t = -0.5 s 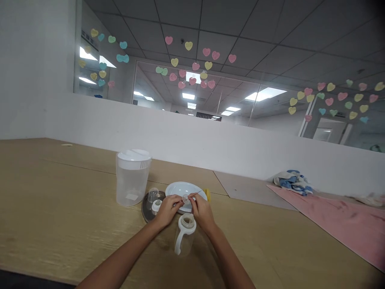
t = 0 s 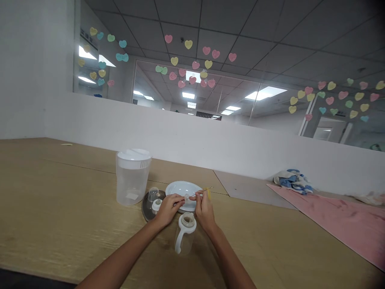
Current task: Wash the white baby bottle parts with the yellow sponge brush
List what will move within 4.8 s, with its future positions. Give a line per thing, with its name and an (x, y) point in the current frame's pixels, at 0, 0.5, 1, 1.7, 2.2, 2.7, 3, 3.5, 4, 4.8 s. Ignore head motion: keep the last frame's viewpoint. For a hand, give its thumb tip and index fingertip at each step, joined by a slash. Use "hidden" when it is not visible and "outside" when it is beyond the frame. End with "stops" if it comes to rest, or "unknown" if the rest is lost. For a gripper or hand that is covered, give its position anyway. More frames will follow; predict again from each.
white collar with nipple: (156, 206) (156, 206) (156, 206) (156, 206) (156, 206) hidden hidden hidden hidden (163, 193)
weighted straw with round disc: (186, 199) (185, 200) (185, 200) (186, 200) (195, 195) (193, 201) (193, 201) (200, 192) (201, 198) (194, 213)
thin wire straw brush: (202, 192) (221, 188) (199, 195) (179, 198) (183, 198) stops
left hand: (185, 201)/(189, 203) (185, 201)/(188, 204) (185, 201)/(188, 204) (187, 201)/(187, 207) (184, 200)/(187, 200) (162, 192)/(167, 184) (160, 195)/(165, 185) (160, 198)/(166, 188) (161, 197)/(166, 188) (161, 187)/(166, 182)
right hand: (198, 194)/(195, 195) (215, 188)/(214, 189) (205, 194)/(205, 192) (187, 202)/(186, 201) (196, 194)/(192, 193) (197, 202)/(190, 200) (197, 203)/(189, 202) (201, 191)/(202, 188) (204, 195)/(204, 191) (193, 218)/(188, 210)

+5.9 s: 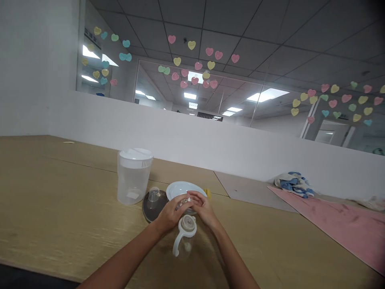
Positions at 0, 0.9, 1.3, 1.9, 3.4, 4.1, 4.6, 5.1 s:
clear baby bottle with white handles: (186, 237) (186, 237) (186, 237) (186, 237) (186, 237) (186, 237) (192, 230) (191, 225)
white collar with nipple: (187, 201) (189, 195) (190, 197) (192, 198) (193, 198) (199, 196) (199, 197) (193, 205)
weighted straw with round disc: (188, 226) (188, 226) (188, 226) (188, 226) (188, 226) (187, 226) (193, 220) (192, 228)
left hand: (185, 208)/(192, 202) (184, 201)/(187, 197) (185, 201)/(188, 198) (185, 202)/(189, 199) (186, 202)/(188, 198) (188, 238)/(192, 211) (190, 223)/(192, 191) (190, 214)/(188, 188)
right hand: (188, 204)/(188, 193) (190, 202)/(193, 193) (191, 201)/(189, 189) (195, 199)/(190, 190) (196, 196)/(194, 189) (201, 199)/(199, 188) (206, 201)/(198, 192) (196, 209)/(194, 198)

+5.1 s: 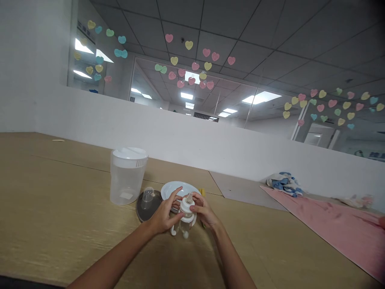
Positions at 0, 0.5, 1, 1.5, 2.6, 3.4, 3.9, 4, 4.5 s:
left hand: (184, 213)/(182, 187) (185, 219)/(183, 190) (184, 218)/(185, 194) (184, 220)/(188, 198) (183, 219)/(186, 195) (188, 224)/(187, 195) (188, 224)/(186, 198) (188, 223)/(185, 197) (158, 187)/(159, 180)
right hand: (190, 209)/(188, 198) (194, 208)/(190, 198) (194, 210)/(186, 204) (196, 195)/(189, 202) (195, 197)/(194, 204) (187, 212)/(182, 203) (181, 204)/(191, 203) (182, 202)/(191, 203) (182, 207)/(186, 204)

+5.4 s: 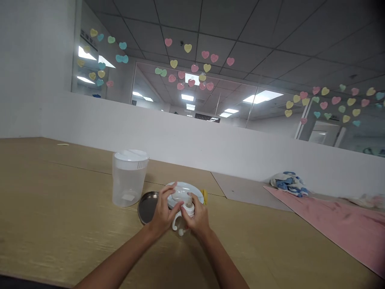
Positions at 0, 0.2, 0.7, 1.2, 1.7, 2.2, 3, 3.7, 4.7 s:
clear dome bottle cap: (174, 195) (189, 199) (189, 202) (191, 202) stops
left hand: (178, 201)/(174, 191) (185, 209)/(185, 197) (185, 212)/(189, 194) (188, 214)/(193, 198) (189, 215)/(192, 199) (189, 216)/(193, 201) (190, 214)/(195, 200) (189, 214)/(194, 201) (188, 211)/(193, 199)

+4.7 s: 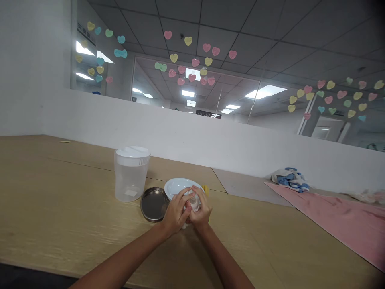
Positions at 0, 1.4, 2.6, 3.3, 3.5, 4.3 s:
left hand: (190, 207)/(194, 195) (191, 217)/(187, 188) (194, 217)/(189, 188) (195, 217)/(190, 189) (195, 217)/(189, 191) (193, 215)/(189, 196)
right hand: (190, 201)/(192, 189) (198, 196)/(193, 190) (194, 195)/(195, 189) stops

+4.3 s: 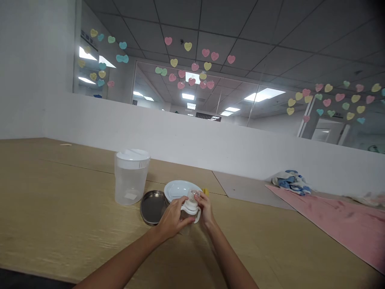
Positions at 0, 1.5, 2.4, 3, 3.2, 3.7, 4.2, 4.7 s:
clear dome bottle cap: (193, 197) (204, 188) (197, 188) (177, 193) stops
right hand: (194, 196)/(192, 194) (204, 190)/(207, 183) (198, 194)/(203, 184) (194, 195)/(194, 193) (193, 196)/(192, 195) (197, 191)/(191, 193) (197, 193)/(190, 199) (186, 206)/(187, 193)

